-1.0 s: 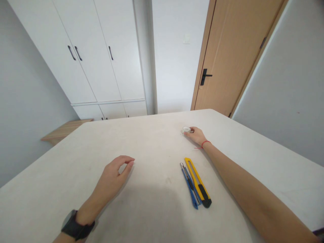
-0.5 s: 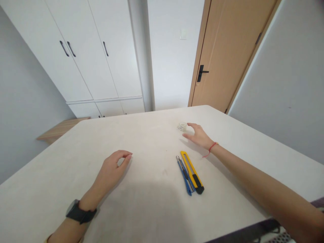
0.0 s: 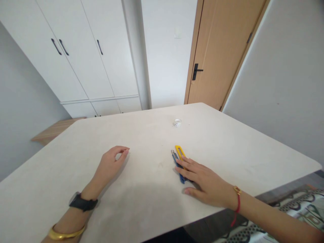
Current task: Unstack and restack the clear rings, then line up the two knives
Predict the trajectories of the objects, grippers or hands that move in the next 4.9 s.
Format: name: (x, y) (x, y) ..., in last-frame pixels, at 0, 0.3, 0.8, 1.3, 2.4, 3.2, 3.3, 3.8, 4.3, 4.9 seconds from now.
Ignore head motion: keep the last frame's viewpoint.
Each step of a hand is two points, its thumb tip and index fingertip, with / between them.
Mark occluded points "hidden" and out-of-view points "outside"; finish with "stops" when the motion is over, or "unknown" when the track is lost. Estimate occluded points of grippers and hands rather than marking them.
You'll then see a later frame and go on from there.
yellow utility knife: (181, 154) (181, 154) (186, 136) (183, 132) (183, 131) (183, 131) (183, 131) (184, 137) stops
blue utility knife: (178, 166) (179, 165) (184, 142) (181, 136) (180, 135) (181, 137) (181, 137) (175, 134) stops
left hand: (128, 150)/(128, 151) (128, 150)/(128, 152) (129, 151)/(129, 152) (130, 152)/(130, 154) (131, 152)/(131, 153) (130, 152)/(130, 153) (130, 152)/(130, 153) (124, 148)/(125, 149) (122, 147)/(120, 153) (124, 149)/(124, 157)
right hand: (185, 191)/(175, 168) (181, 183)/(173, 168) (183, 152)/(179, 145) (181, 146)/(177, 140) (182, 145)/(178, 139) (182, 146)/(179, 138) (183, 146)/(179, 138) (178, 140)/(174, 134) (166, 147)/(165, 149) (170, 140)/(174, 149)

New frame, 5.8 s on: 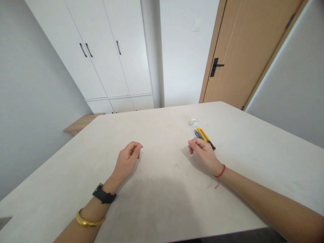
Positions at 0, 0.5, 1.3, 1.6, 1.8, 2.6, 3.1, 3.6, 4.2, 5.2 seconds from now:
yellow utility knife: (206, 138) (206, 138) (206, 138) (206, 138) (206, 138) (206, 138) (206, 138) (206, 138) (205, 139) (208, 128)
blue utility knife: (198, 135) (198, 135) (198, 135) (198, 135) (198, 135) (198, 135) (198, 135) (198, 135) (198, 135) (218, 126)
left hand: (140, 146)/(142, 149) (141, 146)/(141, 149) (141, 147)/(140, 151) (141, 147)/(140, 152) (141, 147)/(141, 152) (141, 147)/(141, 152) (142, 147)/(141, 152) (142, 146)/(140, 153) (147, 145)/(144, 154) (194, 127)/(196, 120)
right hand: (189, 140)/(191, 150) (189, 140)/(191, 150) (188, 140)/(191, 150) (188, 140)/(191, 150) (188, 140)/(191, 150) (187, 141)/(191, 151) (187, 141)/(191, 151) (190, 136)/(192, 145) (201, 128)/(203, 127) (197, 141)/(200, 135)

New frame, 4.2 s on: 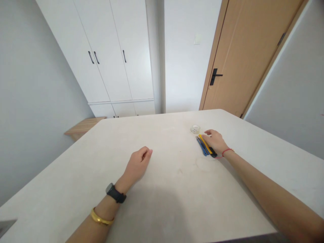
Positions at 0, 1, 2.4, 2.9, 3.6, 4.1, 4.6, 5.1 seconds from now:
yellow utility knife: (208, 146) (209, 136) (192, 153) (179, 159) (134, 165) stops
blue utility knife: (202, 146) (216, 136) (189, 156) (175, 154) (129, 158) stops
clear tape ring: (195, 128) (197, 128) (135, 142) stops
left hand: (152, 150)/(149, 159) (195, 133)/(197, 127) (184, 168)/(179, 149) (181, 175)/(180, 160) (137, 178)/(139, 163) (136, 178)/(138, 163) (135, 176)/(136, 162) (136, 176)/(135, 158)
right hand: (202, 135)/(204, 134) (199, 147)/(202, 141) (185, 151)/(187, 147) (195, 144)/(192, 142) (192, 148)/(189, 145) stops

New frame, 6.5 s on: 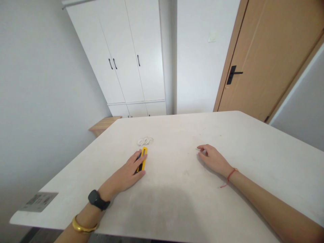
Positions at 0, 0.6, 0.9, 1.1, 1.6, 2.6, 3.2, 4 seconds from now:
yellow utility knife: (143, 160) (143, 162) (143, 162) (143, 162) (143, 162) (143, 162) (143, 162) (141, 171)
clear tape ring: (145, 141) (145, 141) (145, 141) (145, 141) (145, 141) hidden (182, 157) (180, 158)
clear tape ring: (141, 142) (141, 142) (141, 142) (141, 142) (141, 142) hidden (185, 160) (185, 160)
clear tape ring: (149, 140) (149, 140) (149, 140) (149, 140) (149, 140) (151, 141) (166, 140) (180, 146)
left hand: (144, 169)/(146, 155) (140, 141)/(140, 144) (139, 142)/(139, 145) (141, 144)/(140, 147) (141, 145)/(141, 148) (148, 142)/(148, 135) (186, 165)/(190, 152) (153, 151)/(151, 143)
right hand: (201, 152)/(197, 149) (210, 140)/(206, 141) (213, 142)/(210, 144) (215, 144)/(213, 147) (216, 144)/(214, 147) (212, 145)/(210, 150) (208, 151)/(206, 155) (205, 153)/(204, 157)

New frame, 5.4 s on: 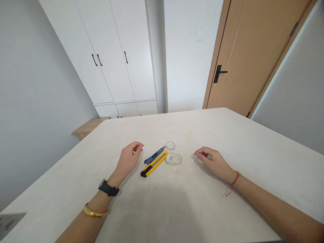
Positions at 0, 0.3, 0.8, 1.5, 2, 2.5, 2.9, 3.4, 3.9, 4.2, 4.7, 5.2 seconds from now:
clear tape ring: (171, 158) (171, 158) (171, 158) (170, 158) (190, 143) (192, 145) stops
right hand: (196, 153)/(195, 157) (181, 157)/(178, 151) (177, 164)/(175, 152) (171, 166)/(170, 154) (190, 148)/(188, 140) (193, 150)/(190, 142) (195, 151)/(189, 143) (194, 151)/(189, 143) (194, 150)/(191, 140) (183, 153)/(182, 145) (174, 167)/(176, 154) (172, 167)/(176, 155)

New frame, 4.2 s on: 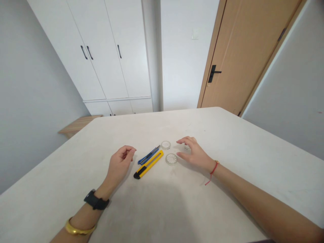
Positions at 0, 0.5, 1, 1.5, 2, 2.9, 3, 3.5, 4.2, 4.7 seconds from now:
clear tape ring: (172, 159) (171, 158) (171, 158) (171, 158) (188, 139) (188, 143) stops
right hand: (178, 152)/(177, 144) (169, 166)/(171, 153) (167, 167)/(171, 154) (167, 166)/(170, 155) (185, 143)/(185, 136) (187, 147)/(184, 140) stops

